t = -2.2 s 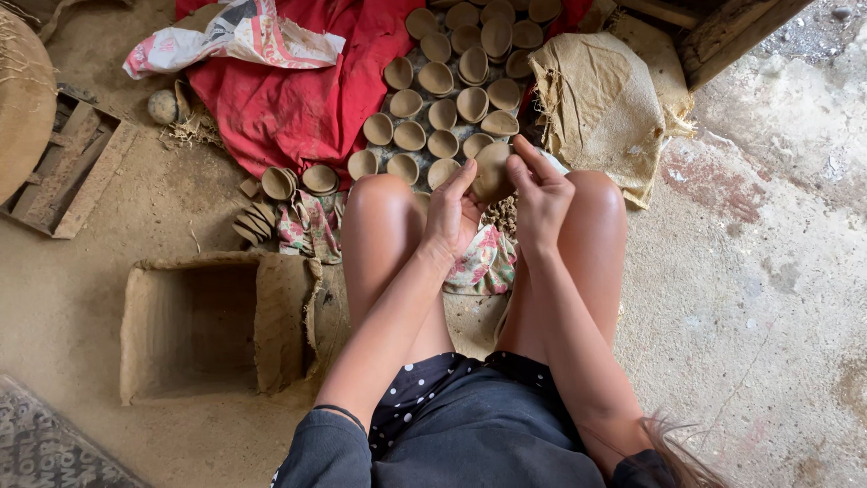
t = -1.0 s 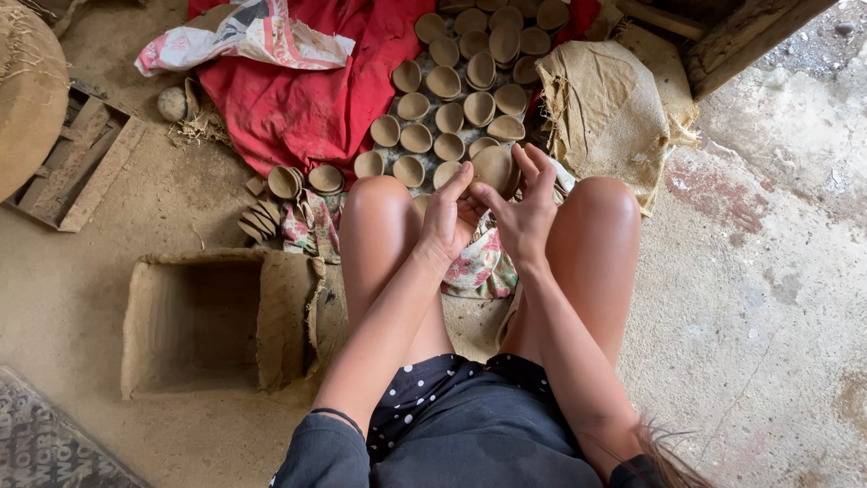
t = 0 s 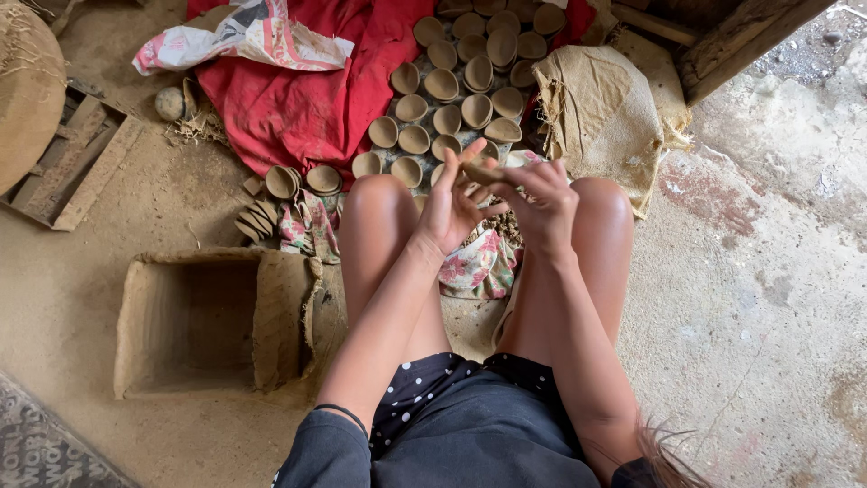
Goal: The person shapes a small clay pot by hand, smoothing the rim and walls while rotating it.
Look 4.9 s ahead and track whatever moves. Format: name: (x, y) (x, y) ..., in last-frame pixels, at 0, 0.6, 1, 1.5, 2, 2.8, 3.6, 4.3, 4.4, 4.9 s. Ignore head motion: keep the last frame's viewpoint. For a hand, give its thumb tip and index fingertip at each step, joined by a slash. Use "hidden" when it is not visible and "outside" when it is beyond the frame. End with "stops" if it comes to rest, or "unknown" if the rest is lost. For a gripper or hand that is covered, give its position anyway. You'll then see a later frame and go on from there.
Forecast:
small clay pot: (484, 174) (468, 172) (464, 178) (468, 183) (467, 179) (475, 181) (467, 184) stops
left hand: (444, 156)/(478, 147) (438, 142)/(463, 139) (439, 141)/(470, 144) (447, 143)/(478, 147) (435, 145)/(470, 136) (448, 150)/(481, 146) (439, 154)/(471, 151) stops
right hand: (491, 186)/(498, 162) (495, 176)/(494, 165) (504, 212)/(467, 186) (513, 219)/(473, 190) (525, 173)/(493, 181) (500, 182)/(494, 181) (488, 192)/(491, 179) (478, 187)/(498, 173) (486, 184)/(498, 171) (483, 178)/(496, 170)

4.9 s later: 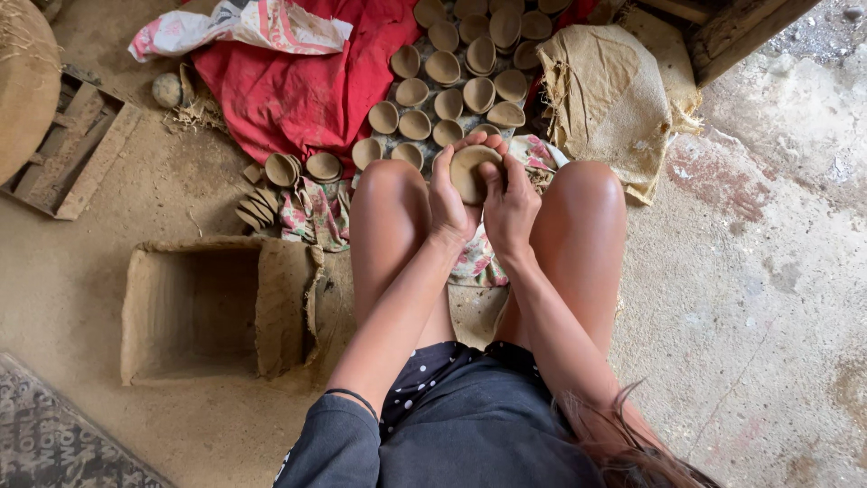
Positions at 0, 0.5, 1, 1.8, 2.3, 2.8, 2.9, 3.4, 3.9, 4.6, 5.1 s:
small clay pot: (475, 174) (483, 176) (491, 177) (473, 170) (475, 172) (489, 160) (475, 157) (475, 171) (472, 172) (483, 183) (488, 177)
left hand: (447, 146)/(480, 137) (456, 143)/(492, 140) (466, 148)/(503, 147) (441, 143)/(475, 135) (445, 144)/(481, 136) (432, 127)/(488, 133) (425, 129)/(477, 119) (444, 135)/(481, 143) (443, 136)/(480, 142) (462, 146)/(499, 153) (467, 145)/(503, 154)
right hand: (487, 162)/(501, 154) (490, 160)/(505, 162) (492, 161)/(511, 163) (478, 184)/(495, 161) (495, 171)/(502, 162) (513, 154)/(513, 142) (501, 161)/(504, 156) (471, 182)/(490, 176) (480, 178)/(492, 170) (484, 165)/(516, 138) (487, 161)/(505, 151)

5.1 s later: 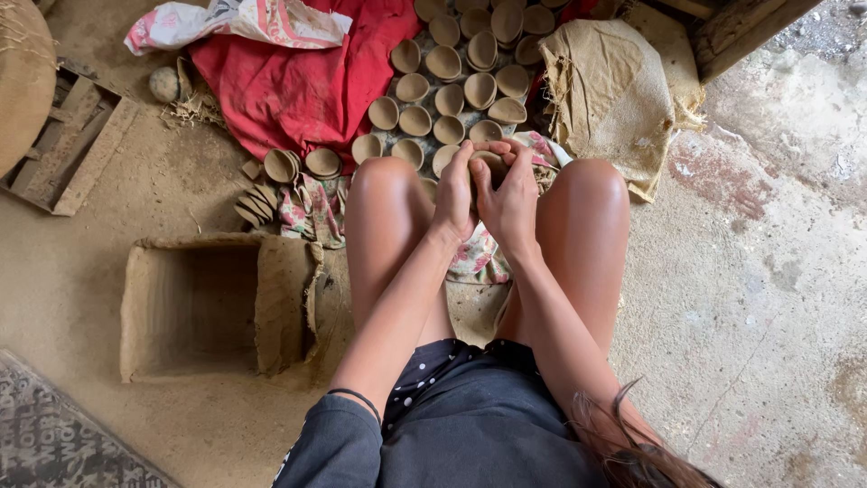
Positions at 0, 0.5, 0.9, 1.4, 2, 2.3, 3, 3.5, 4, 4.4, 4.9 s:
small clay pot: (486, 175) (477, 170) (471, 174) (476, 182) (485, 201) (469, 169) (474, 166) (483, 173) (493, 174) (492, 177) (478, 175)
left hand: (465, 143)/(501, 152) (447, 139)/(485, 140) (440, 142)/(476, 140) (457, 142)/(492, 154) (459, 141)/(500, 165) (429, 141)/(471, 131) (443, 135)/(481, 131) (459, 140)/(495, 146) (471, 145)/(505, 153) (470, 149)/(506, 156) (455, 144)/(491, 144)
right hand: (485, 159)/(503, 149) (485, 180)/(496, 161) (493, 167)/(499, 149) (487, 192)/(499, 137) (490, 194)/(489, 160) (502, 165)/(495, 175) (486, 173)/(496, 173) (475, 164)/(503, 152) (485, 158)/(512, 152) (485, 158)/(511, 155) (499, 153)/(493, 163)

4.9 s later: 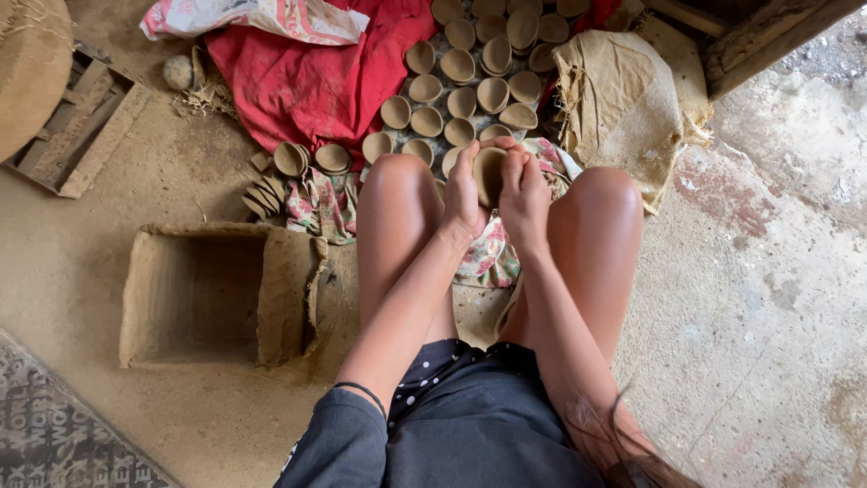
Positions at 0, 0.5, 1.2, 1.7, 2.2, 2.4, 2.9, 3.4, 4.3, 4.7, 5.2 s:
small clay pot: (492, 176) (486, 174) (495, 200) (472, 167) (475, 170) (475, 171) (478, 175) (518, 159) (521, 165) (517, 164) (514, 156)
left hand: (471, 144)/(507, 146) (461, 144)/(497, 144) (479, 133)/(529, 165) (436, 134)/(478, 133) (441, 138)/(478, 134) (441, 134)/(478, 135) (442, 137)/(481, 141) (489, 143)/(514, 140) (496, 155)/(514, 151) (489, 157)/(507, 153) (483, 149)/(504, 147)
right hand: (514, 155)/(507, 165) (486, 177)/(501, 176) (507, 192)/(503, 156) (507, 165)/(505, 158) (495, 169)/(519, 154) (504, 173)/(519, 156) (501, 215)/(501, 166) (553, 151)/(564, 129) (552, 131)/(579, 125) (544, 134)/(574, 120) (515, 159)/(565, 127)

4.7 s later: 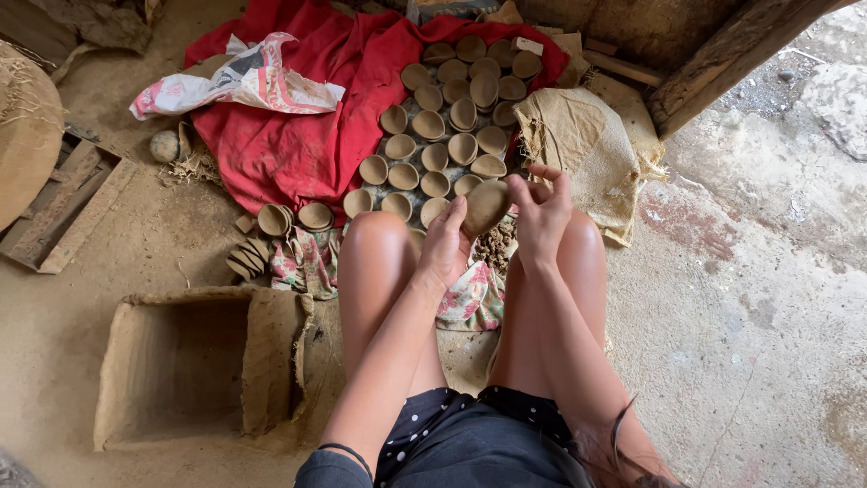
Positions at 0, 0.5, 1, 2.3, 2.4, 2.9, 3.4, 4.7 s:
small clay pot: (485, 206) (481, 199) (480, 199) (481, 201) (483, 208) (486, 209) (486, 205) (449, 209)
left hand: (459, 201)/(476, 197) (453, 195)/(472, 192) (456, 193)/(469, 191) (450, 197)/(470, 193) (453, 197)/(472, 195) (458, 198)/(480, 194) (459, 199)/(476, 195) (405, 176)/(444, 176)
right hand: (505, 179)/(531, 165) (481, 202)/(522, 171) (475, 203)/(515, 171) (488, 196)/(526, 166) (505, 182)/(531, 165) (510, 178)/(536, 175) (485, 200)/(524, 168) (498, 210)/(499, 189)

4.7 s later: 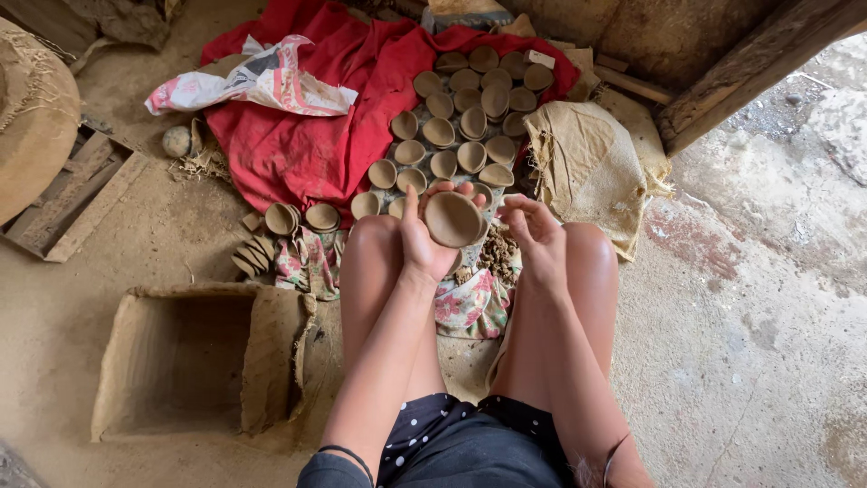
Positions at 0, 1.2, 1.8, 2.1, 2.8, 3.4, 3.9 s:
small clay pot: (452, 218) (465, 256) (472, 246) (474, 253) (470, 248) (476, 242) (465, 220)
left hand: (410, 184)/(448, 185) (460, 204)/(472, 221) (472, 215)/(490, 228) (481, 220)/(501, 242) (472, 211)/(492, 228) (471, 207)/(500, 230) (437, 201)/(469, 194)
right hand: (501, 220)/(503, 200) (487, 239)/(473, 206) (484, 245)/(488, 216) (488, 243)/(492, 228) (486, 242)/(485, 216) (502, 238)/(498, 194) (479, 209)/(485, 200)

